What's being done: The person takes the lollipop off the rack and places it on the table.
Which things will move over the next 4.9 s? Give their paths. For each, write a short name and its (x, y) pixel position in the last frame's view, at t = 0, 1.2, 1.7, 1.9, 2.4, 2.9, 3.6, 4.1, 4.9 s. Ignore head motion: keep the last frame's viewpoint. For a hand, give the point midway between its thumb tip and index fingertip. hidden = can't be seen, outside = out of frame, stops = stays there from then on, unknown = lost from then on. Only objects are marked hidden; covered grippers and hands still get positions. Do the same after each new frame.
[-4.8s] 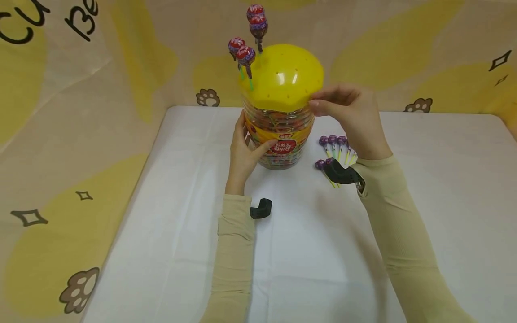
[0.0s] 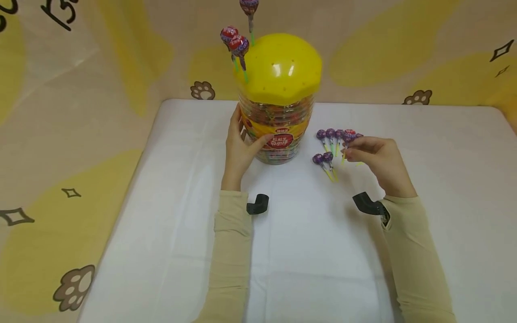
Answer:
purple lollipop with yellow stick: (348, 139) (339, 160) stops
right hand: (343, 150) (339, 167) (339, 167) (341, 165) (343, 156) (339, 142) (330, 102) (313, 77) (290, 45)

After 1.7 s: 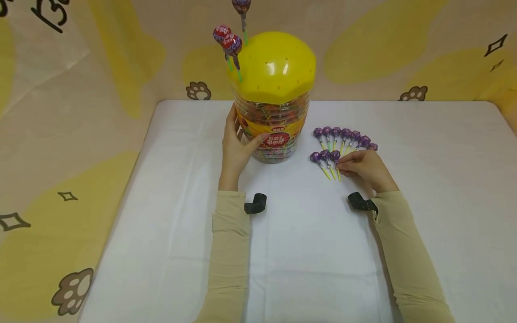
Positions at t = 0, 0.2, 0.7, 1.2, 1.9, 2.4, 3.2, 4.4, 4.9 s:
right hand: (336, 165) (338, 163) (340, 154) (336, 139) (324, 100) (307, 75) (282, 43) (250, 7) (236, 2)

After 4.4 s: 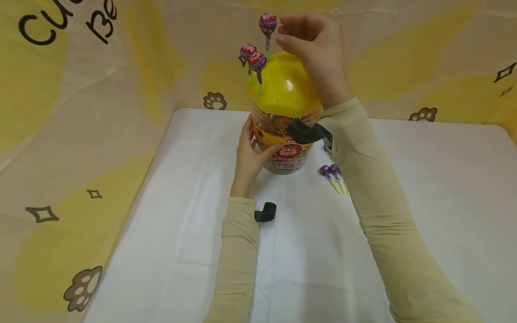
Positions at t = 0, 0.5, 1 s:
purple lollipop with green stick: (268, 27) (267, 25) (276, 13)
right hand: (276, 29) (264, 24) (273, 11)

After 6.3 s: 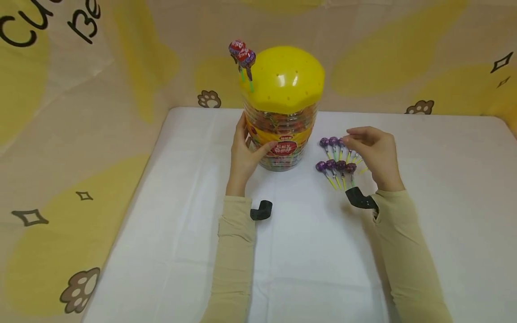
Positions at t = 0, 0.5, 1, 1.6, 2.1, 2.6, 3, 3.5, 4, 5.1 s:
purple lollipop with green stick: (247, 61) (247, 61) (247, 61) (247, 60) (250, 57) (252, 57) (257, 47) (308, 68) (352, 112) (362, 162)
right hand: (342, 135) (323, 92) (274, 73) (243, 60) (246, 56) (248, 55) (256, 47) (308, 66) (351, 109) (359, 160)

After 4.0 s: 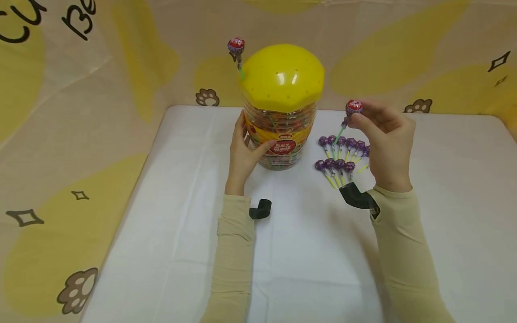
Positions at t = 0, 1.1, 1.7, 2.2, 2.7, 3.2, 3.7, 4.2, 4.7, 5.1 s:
purple lollipop with green stick: (353, 111) (362, 161) (362, 167) (360, 167) (360, 168) (360, 168) (360, 168) (360, 168) hidden hidden
right hand: (352, 108) (359, 159) (359, 166) (358, 167) (361, 164) (364, 149) (355, 129) (328, 96) (307, 80) (287, 62)

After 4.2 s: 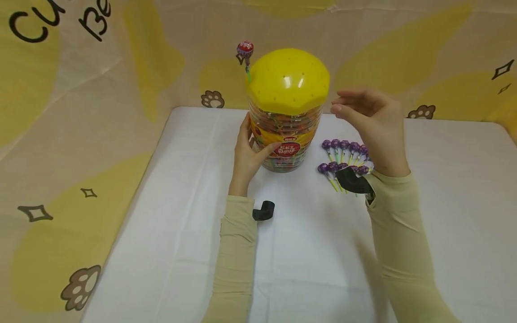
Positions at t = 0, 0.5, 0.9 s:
right hand: (333, 100) (314, 83) (294, 66)

